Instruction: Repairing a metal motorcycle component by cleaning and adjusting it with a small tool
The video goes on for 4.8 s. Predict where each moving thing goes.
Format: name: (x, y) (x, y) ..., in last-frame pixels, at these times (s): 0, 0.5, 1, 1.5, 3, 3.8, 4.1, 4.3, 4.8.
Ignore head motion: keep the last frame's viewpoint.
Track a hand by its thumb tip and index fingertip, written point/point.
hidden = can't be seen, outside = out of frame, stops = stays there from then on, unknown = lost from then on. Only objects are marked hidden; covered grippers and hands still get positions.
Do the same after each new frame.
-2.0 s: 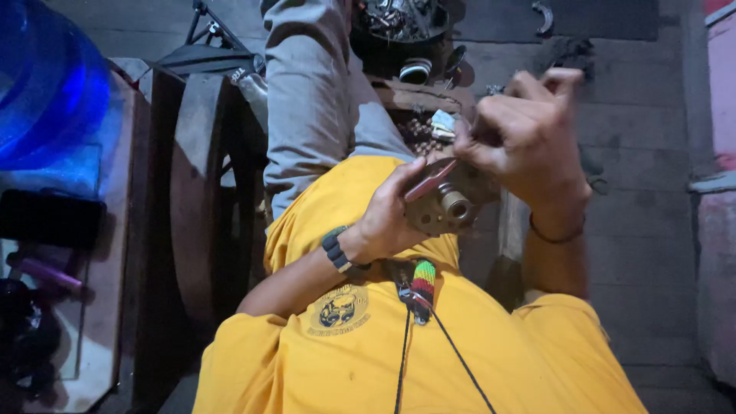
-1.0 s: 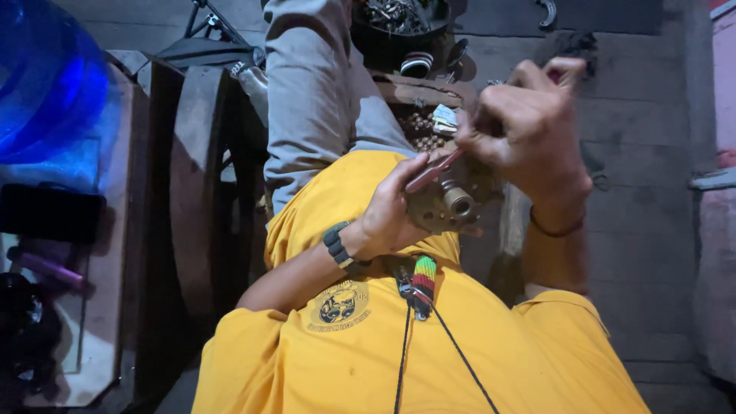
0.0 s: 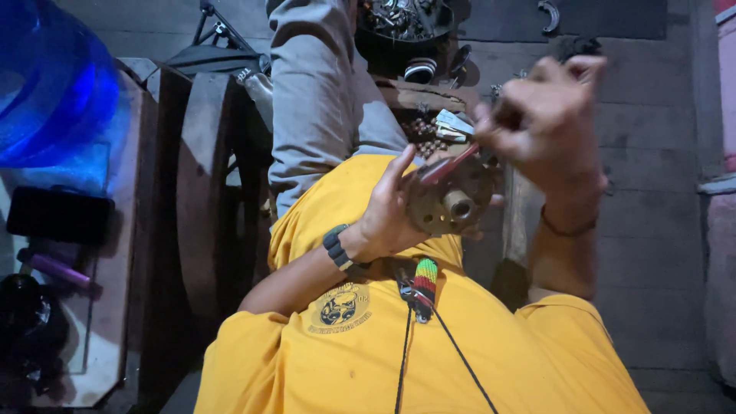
round perforated metal disc with hub: (453, 198) (453, 197) (449, 193) (450, 197) (448, 196) (449, 195) (450, 194) (443, 195) (378, 229)
red toothbrush: (476, 147) (461, 157) (479, 140) (466, 153) (470, 153) (465, 158) (465, 154) (473, 147) (459, 155)
left hand: (416, 145)/(476, 150) (414, 145)/(468, 153) (409, 142)/(474, 149) (407, 144)/(471, 155) (407, 144)/(471, 153) (409, 143)/(463, 153) (413, 142)/(466, 149) (405, 143)/(469, 155) (342, 173)/(401, 189)
right hand: (478, 106)/(512, 128) (463, 115)/(494, 133) (482, 102)/(514, 121) (462, 113)/(498, 132) (467, 113)/(502, 129) (460, 120)/(490, 135) (461, 117)/(496, 135) (468, 110)/(501, 129) (457, 113)/(488, 139)

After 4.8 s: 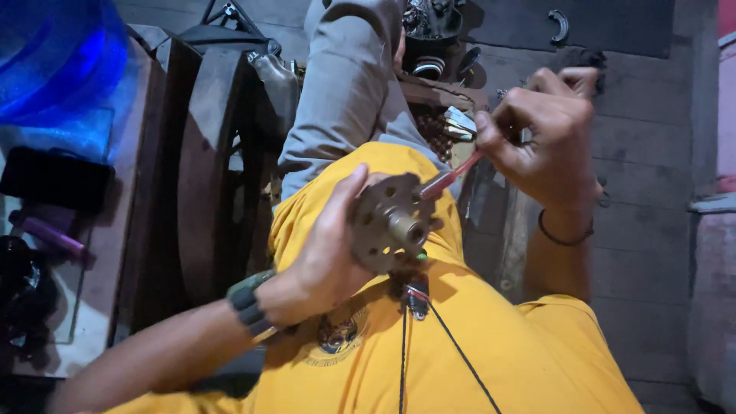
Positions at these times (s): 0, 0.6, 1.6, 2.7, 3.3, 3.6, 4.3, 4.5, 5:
round perforated metal disc with hub: (392, 223) (416, 195) (421, 168) (422, 161) (435, 177) (432, 177) (432, 180) stops
red toothbrush: (477, 155) (480, 167) hidden (460, 82) (476, 118) (453, 133) (474, 118) (450, 142) (474, 126)
left hand: (361, 164)/(417, 185) (386, 156)/(442, 158) (387, 126)/(430, 119) (382, 122)/(444, 110) (400, 135)/(455, 131) (399, 137)/(448, 135) (399, 138)/(455, 136) (404, 141)/(447, 142) (404, 145)/(450, 141)
right hand: (479, 113)/(507, 142) (486, 125)/(506, 146) (216, 395)/(156, 375) (473, 41)/(503, 64) (488, 81)/(513, 108) (455, 92)/(483, 111) (489, 81)/(508, 100) (455, 99)/(485, 121) (489, 86)/(511, 108)

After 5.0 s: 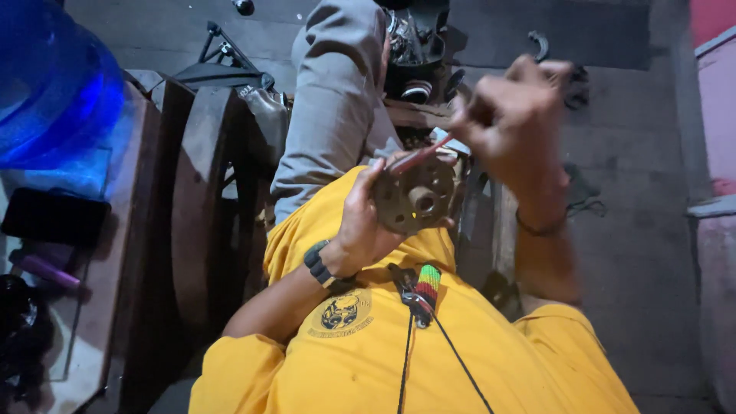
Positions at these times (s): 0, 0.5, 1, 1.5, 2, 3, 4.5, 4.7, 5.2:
red toothbrush: (447, 138) (434, 155) (444, 145) (435, 157) (448, 143) (438, 150) (436, 154) (433, 154) (445, 147)
right hand: (457, 100)/(480, 119) (434, 115)/(466, 135) (447, 105)/(476, 123) (435, 120)/(462, 136) (452, 104)/(481, 128) (448, 106)/(472, 130) (437, 116)/(470, 137) (431, 125)/(467, 137) (453, 105)/(478, 130)

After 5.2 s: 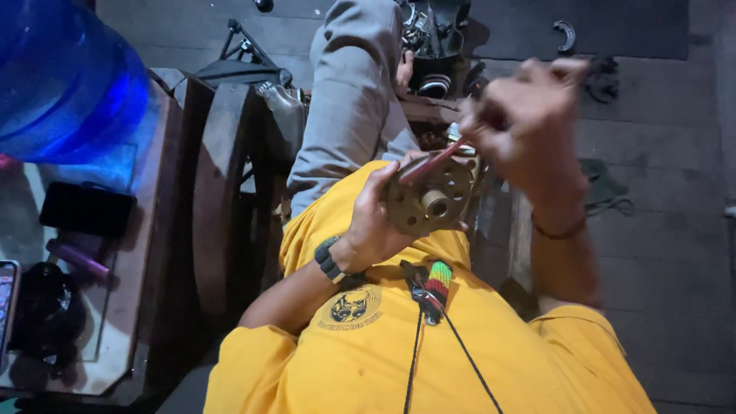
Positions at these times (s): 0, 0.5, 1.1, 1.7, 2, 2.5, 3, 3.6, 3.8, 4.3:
red toothbrush: (459, 143) (440, 159) (461, 144) (466, 139) (467, 138) (444, 163) (464, 139) (465, 139) (457, 147) (453, 149)
left hand: (399, 162)/(433, 156) (402, 163)/(438, 158) (372, 152)/(449, 156) (370, 152)/(448, 149) (378, 157)/(444, 154) (392, 170)/(432, 159) (389, 160)/(449, 159) (383, 160)/(453, 151) (383, 164)/(449, 156) (387, 158)/(451, 159)
right hand: (468, 100)/(494, 126) (441, 118)/(470, 136) (463, 101)/(493, 128) (478, 100)/(510, 125) (476, 101)/(506, 124) (446, 120)/(476, 139) (473, 99)/(505, 125) (482, 96)/(512, 124) (464, 109)/(489, 128) (454, 110)/(481, 133)

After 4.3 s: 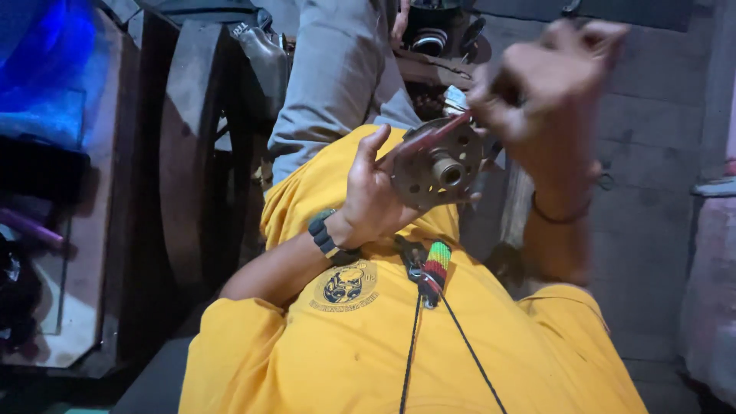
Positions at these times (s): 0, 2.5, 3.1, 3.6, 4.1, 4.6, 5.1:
round perforated metal disc with hub: (438, 164) (514, 85) (462, 107) (469, 44) (488, 10) (451, 88) (448, 118)
red toothbrush: (467, 115) (584, 63) (512, 72) (419, 149) (477, 87) (516, 44) (511, 75)
left hand: (390, 121)/(463, 126) (526, 56)/(561, 44) (427, 53)/(485, 61) (491, 49)/outside (504, 40)/outside (418, 38)/(463, 41) (419, 70)/(477, 69)
right hand: (472, 68)/(501, 98) (615, 50)/(660, 41) (539, 15)/(561, 60) (424, 141)/(411, 85) (462, 110)/(471, 53) (504, 24)/(533, 38) (486, 69)/(537, 71)

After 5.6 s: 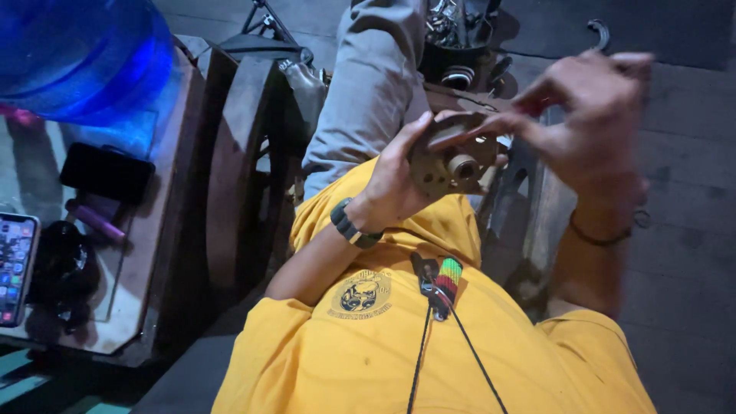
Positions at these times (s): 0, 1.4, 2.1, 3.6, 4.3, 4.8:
round perforated metal disc with hub: (454, 158) (443, 152) (443, 161) (455, 178) stops
red toothbrush: (497, 124) (479, 125) (517, 104) (501, 124) (506, 121) (509, 115)
left hand: (430, 112)/(484, 121) (412, 112)/(453, 112) (413, 113)/(478, 118) (434, 131)/(476, 133) stops
right hand: (482, 120)/(526, 111) (473, 122)/(508, 112) (536, 75)/(538, 79) (523, 92)/(515, 84) (532, 89)/(528, 82) (530, 86)/(525, 82)

